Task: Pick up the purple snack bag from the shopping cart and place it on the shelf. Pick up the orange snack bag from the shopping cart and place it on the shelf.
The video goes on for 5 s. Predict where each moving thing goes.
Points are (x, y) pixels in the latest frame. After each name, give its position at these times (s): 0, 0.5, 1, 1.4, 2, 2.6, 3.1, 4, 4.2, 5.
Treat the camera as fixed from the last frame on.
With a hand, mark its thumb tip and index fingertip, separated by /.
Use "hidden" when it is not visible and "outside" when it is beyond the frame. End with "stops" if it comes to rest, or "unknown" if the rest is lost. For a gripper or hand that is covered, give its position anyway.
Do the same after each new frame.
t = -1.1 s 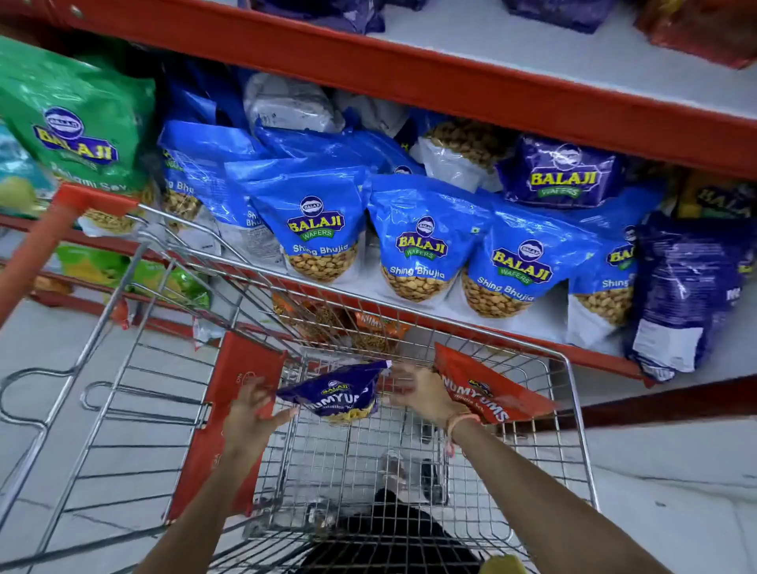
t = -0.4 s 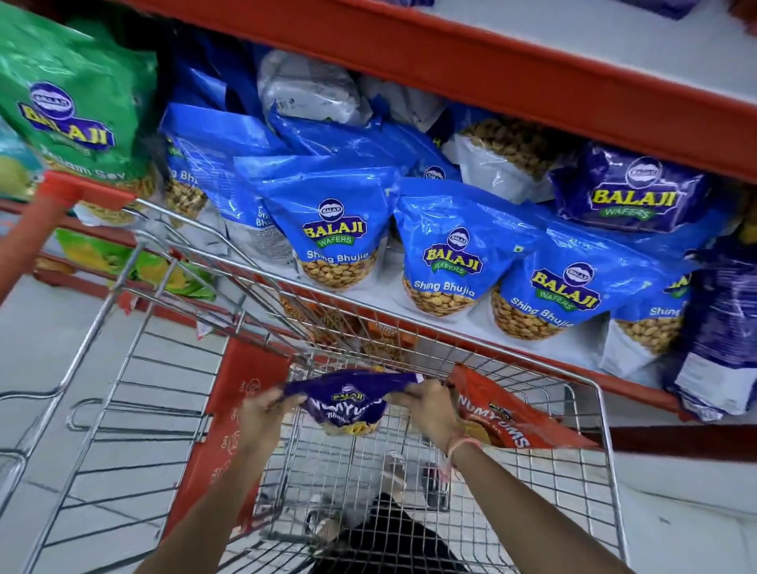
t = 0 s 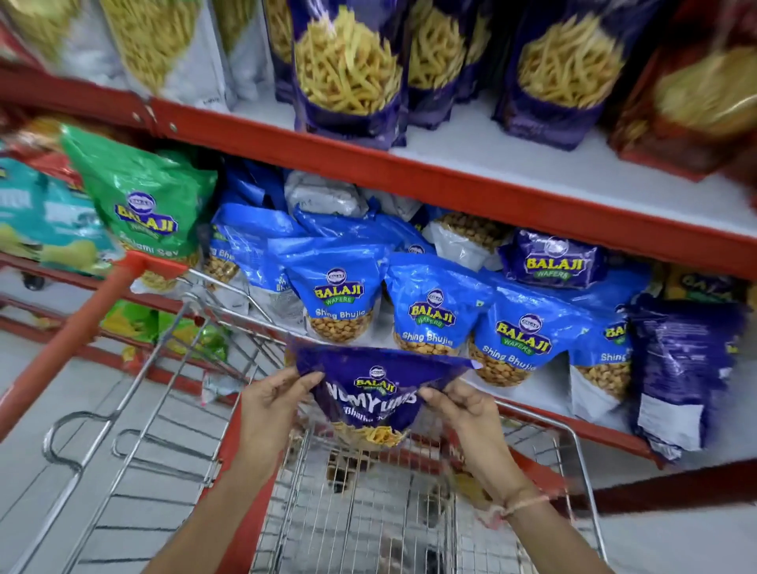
purple Numyums snack bag: (373, 394) (496, 235) outside (551, 52) (539, 55) (530, 60) (530, 60) hidden hidden hidden
orange Numyums snack bag: (520, 473) (520, 473) (520, 473) (520, 473) (520, 473) (520, 473) (520, 473) (494, 462) (505, 458) outside
left hand: (319, 376)/(321, 378) (426, 164)/(436, 151) outside outside (492, 13)/(481, 39) (470, 133)/(470, 115) (458, 405)/(444, 370) (444, 432)/(444, 428) (450, 434)/(454, 423) (674, 235)/(655, 243)
right hand: (419, 397)/(427, 407) (605, 230)/(586, 221) outside outside (642, 63)/(618, 44) (615, 184)/(610, 157) (536, 463)/(556, 432) (503, 484)/(507, 479) (513, 476)/(521, 477) outside

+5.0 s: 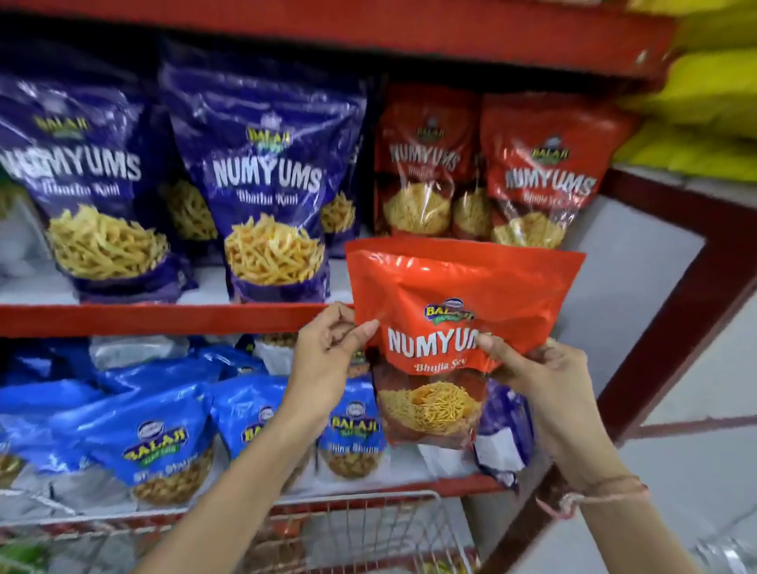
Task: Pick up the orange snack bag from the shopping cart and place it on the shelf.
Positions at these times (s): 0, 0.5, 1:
orange Numyums snack bag: (444, 341) (467, 160) (444, 174)
left hand: (375, 324)/(365, 333) (403, 155)/(397, 167) (386, 160)/(388, 164)
right hand: (480, 340)/(482, 339) (493, 176)/(497, 171) (463, 174)/(467, 172)

